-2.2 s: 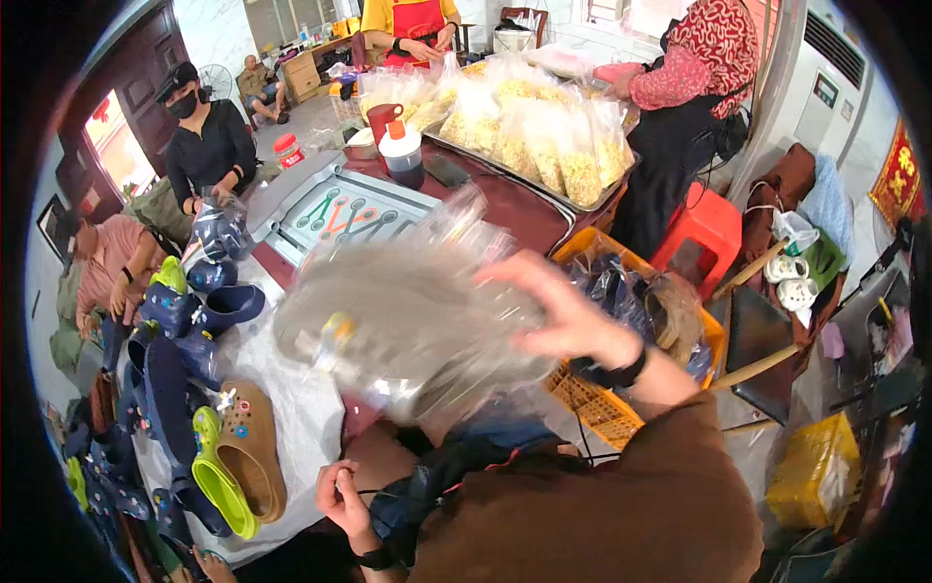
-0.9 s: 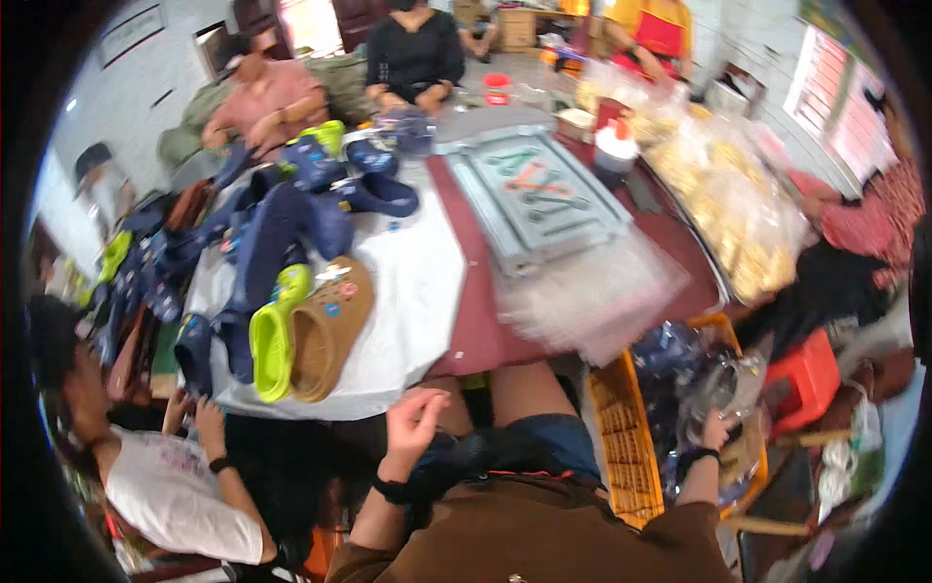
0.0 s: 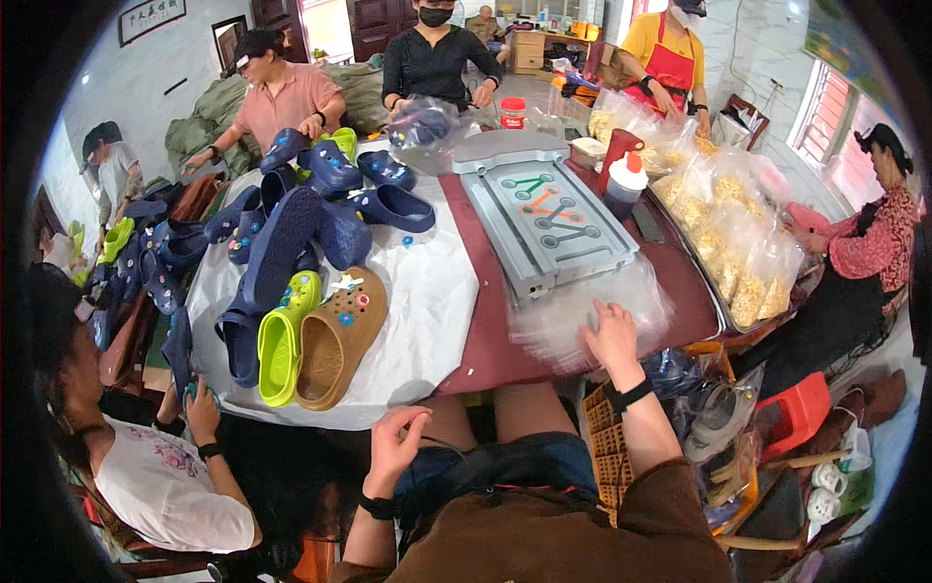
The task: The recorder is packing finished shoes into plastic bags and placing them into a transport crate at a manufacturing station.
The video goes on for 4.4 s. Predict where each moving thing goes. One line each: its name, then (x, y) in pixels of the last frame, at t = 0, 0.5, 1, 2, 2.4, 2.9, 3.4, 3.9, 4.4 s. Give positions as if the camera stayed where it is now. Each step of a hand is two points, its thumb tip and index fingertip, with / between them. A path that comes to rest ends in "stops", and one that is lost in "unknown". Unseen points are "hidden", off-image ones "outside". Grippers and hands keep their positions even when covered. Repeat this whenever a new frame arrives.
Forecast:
clear plastic bag: (587, 313) (600, 312) (601, 299) (400, 304) (413, 347) (406, 346) (402, 345) (412, 342) (410, 330)
small white shoe charm: hidden hidden hidden (526, 310) (523, 308) (535, 285) (687, 270) (691, 298) (691, 298)
left hand: (422, 415)/(425, 412) (538, 372)/(542, 341) (570, 361)/(571, 328) (433, 364)/(440, 351) (406, 377)/(416, 370) (409, 376)/(419, 368) (406, 376)/(418, 369) (408, 380)/(418, 375) (414, 370)/(411, 357)
right hand: (586, 330)/(591, 311) (589, 306)/(594, 303) (572, 308)/(578, 307) (460, 395)/(456, 379) (524, 311)/(528, 301) (551, 287)/(542, 292) (682, 278)/(692, 277) (528, 338)/(534, 313) (458, 390)/(456, 341)

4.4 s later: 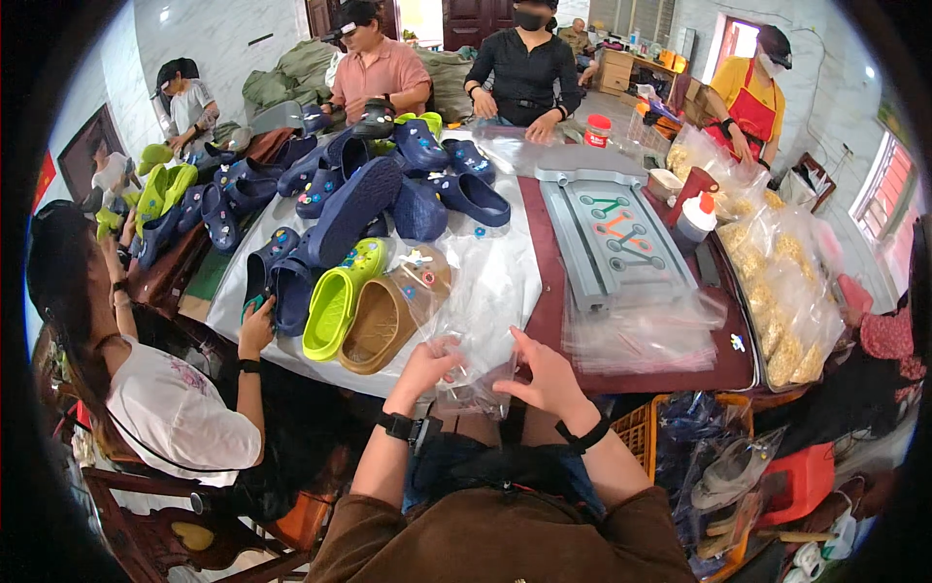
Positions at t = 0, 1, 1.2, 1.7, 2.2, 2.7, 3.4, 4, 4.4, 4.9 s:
clear plastic bag: (466, 318) (477, 302) (478, 310) (477, 308) (478, 310) (471, 301) (468, 299) (481, 299) (482, 297) (469, 291)
brown clog with charms: (395, 308) (395, 308) (395, 308) (395, 308) (395, 308) (395, 308) (409, 309) (545, 334) (597, 308) (571, 377)
left hand: (462, 356)/(460, 344) (504, 389)/(503, 345) (503, 392)/(502, 348) (486, 352)/(491, 339) (510, 371)/(509, 343) (521, 372)/(517, 347) (503, 368)/(499, 339) (508, 373)/(502, 344) (505, 376)/(482, 306) (497, 342)/(496, 312)
right hand: (501, 385)/(511, 337) (553, 356)/(570, 336) (582, 352)/(603, 331) (527, 388)/(528, 371) (540, 386)/(544, 357) (385, 391)/(361, 356) (418, 370)/(418, 351) (599, 376)/(598, 356) (625, 382)/(634, 357) (631, 446)/(639, 417)

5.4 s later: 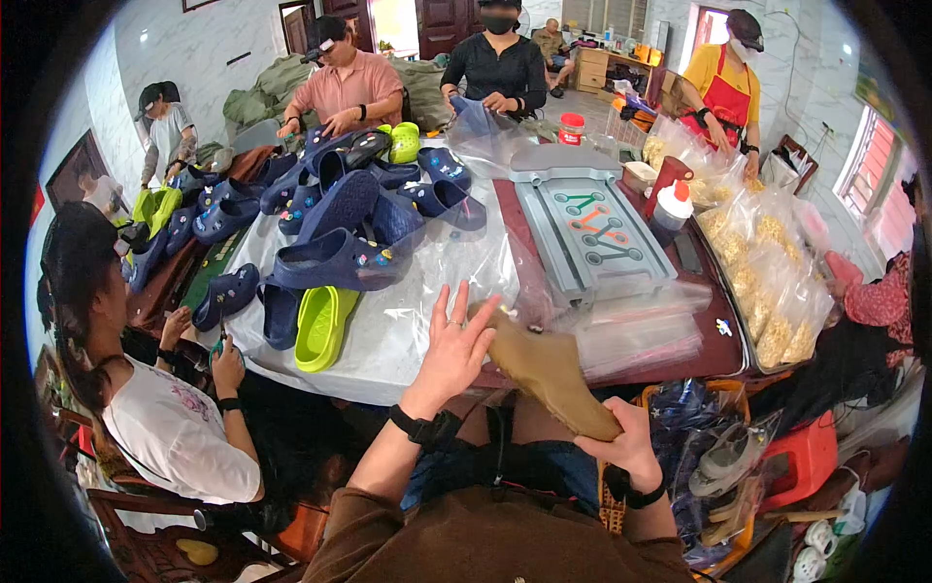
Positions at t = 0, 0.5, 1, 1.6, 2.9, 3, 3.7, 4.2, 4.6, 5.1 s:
clear plastic bag: (440, 280) (445, 288) (463, 275) (498, 297) (489, 312) (482, 310) (495, 304) (519, 279) (527, 265) (521, 253)
brown clog with charms: (546, 372) (511, 366) (502, 326) (524, 329) (509, 301) (503, 301) (518, 297) (520, 283) (525, 271) (515, 254)
lime green clog with charms: (325, 322) (325, 322) (325, 322) (325, 322) (325, 322) (312, 326) (296, 292) (464, 268) (487, 284) (488, 284)
navy clog with charms: (333, 261) (333, 261) (333, 261) (333, 261) (333, 261) (333, 261) (333, 261) (333, 261) (333, 261) (366, 309)
left hand: (489, 333)/(493, 299) (508, 331)/(512, 291) (537, 369)/(555, 330) (487, 365)/(464, 319) (342, 365)/(311, 341) (332, 370)/(310, 353) (290, 375)/(280, 351) (472, 369)/(457, 346) (512, 364)/(498, 338) (436, 354)/(424, 319)
right hand: (575, 438)/(597, 419) (532, 441)/(557, 422) (525, 413)/(550, 399) (531, 387)/(534, 365) (515, 371)/(521, 354) (511, 370)/(517, 353) (506, 363)/(514, 348) (513, 337)/(531, 321) (518, 352)/(545, 319) (510, 345)/(528, 307)

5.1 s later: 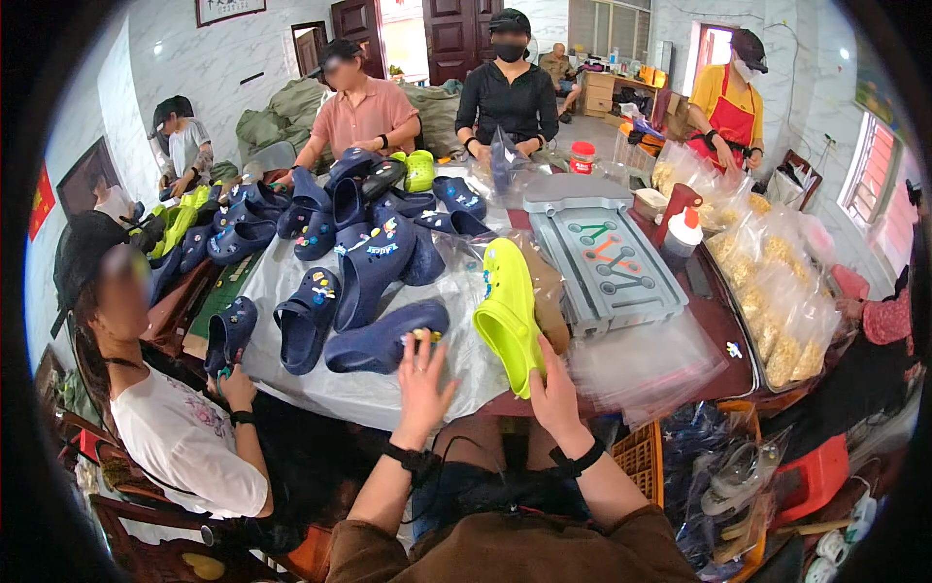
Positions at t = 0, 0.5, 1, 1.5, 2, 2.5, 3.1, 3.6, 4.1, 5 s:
clear plastic bag: (539, 284) (539, 284) (506, 291) (507, 298) (499, 290) (503, 304) (463, 298) (451, 306) (439, 305) (488, 299)
brown clog with charms: (546, 296) (546, 296) (546, 296) (546, 296) (546, 296) (546, 296) (546, 296) (546, 296) (546, 296) (495, 305)
lime green clog with charms: (510, 316) (529, 324) (623, 380) (587, 405) (561, 389) (567, 395) (528, 354) (507, 351) (482, 357) (491, 357)
navy clog with charms: (386, 338) (363, 335) stops
left hand: (454, 382)/(443, 348) (519, 383)/(493, 338) (513, 352)/(515, 320) (500, 349)/(491, 350) (502, 350)/(497, 344) (507, 360)/(505, 350) (492, 365)/(487, 352) (494, 382)/(490, 370) (465, 390)/(456, 374) (467, 383)/(456, 365)
right hand: (528, 374)/(545, 337) (573, 372)/(580, 338) (691, 429)/(688, 392) (657, 434)/(647, 404) (619, 441)/(622, 405) (620, 447)/(621, 410) (587, 407)/(595, 370) (559, 396)/(573, 360) (530, 407)/(542, 366) (528, 442)/(548, 363)

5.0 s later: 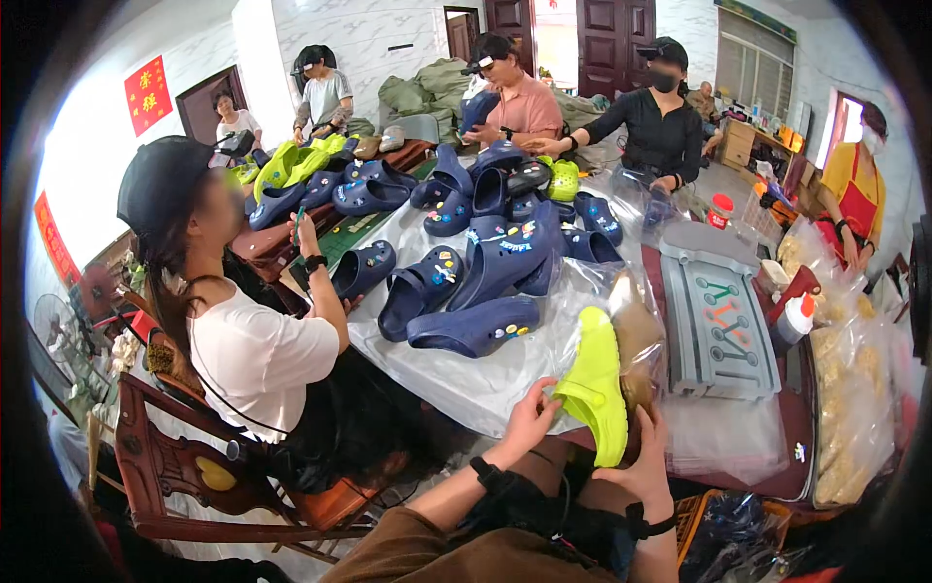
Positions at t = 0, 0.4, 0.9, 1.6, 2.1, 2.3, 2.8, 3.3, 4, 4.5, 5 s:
clear plastic bag: (609, 328) (607, 315) (606, 323) (612, 331) (593, 326) (558, 305) (558, 305) (617, 347) (624, 355) stops
brown clog with charms: (636, 343) (646, 330) (654, 334) (654, 334) (654, 334) (654, 334) (654, 334) (659, 355) (671, 368) (662, 369) (657, 365)
lime green clog with charms: (594, 385) (593, 373) (613, 381) (646, 433) (693, 401) (629, 354) (546, 335) (536, 303) (555, 314) (552, 298) (555, 318)
left hand: (559, 401)/(555, 380) (563, 397)/(556, 364) (558, 395)/(563, 371) (588, 356)/(574, 343) (596, 361)/(573, 345) (571, 362)/(537, 340) (542, 380)/(520, 337) (506, 348)/(498, 302) (516, 335)/(525, 305) (520, 331)/(514, 296) (534, 356)/(508, 328)
right hand: (592, 477)/(642, 407) (594, 460)/(630, 399) (642, 441)/(660, 411) (672, 486)/(699, 456) (760, 472)/(746, 450) (694, 434)/(680, 414) (562, 422)/(583, 395) (642, 407)/(681, 372) (619, 428)/(659, 399) stops

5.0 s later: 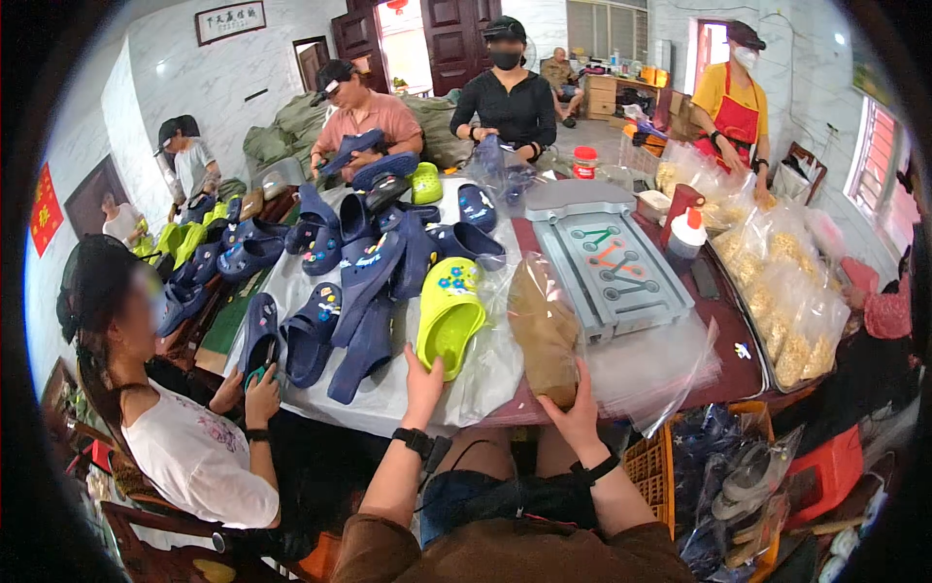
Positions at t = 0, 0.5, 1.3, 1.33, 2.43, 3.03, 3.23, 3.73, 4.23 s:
clear plastic bag: (527, 332) (549, 276) (525, 259) (525, 256) (553, 310) (536, 333) (537, 339) (544, 343) (546, 344)
brown clog with charms: (543, 329) (554, 278) (509, 264) (509, 259) (564, 310) (533, 332) (541, 340) (546, 342) (546, 326)
left hand: (442, 358)/(410, 339) (445, 365)/(426, 348) (450, 364)/(429, 349) (450, 364)/(428, 348) (457, 374)/(410, 350) (439, 363)/(425, 341) (439, 358)/(423, 338) (407, 281)/(363, 259) (454, 261)/(421, 212)
right hand: (544, 398)/(580, 361) (539, 375)/(562, 357) (527, 372)/(558, 340) (523, 377)/(554, 346) (572, 390)/(593, 370) (555, 406)/(574, 387) stops

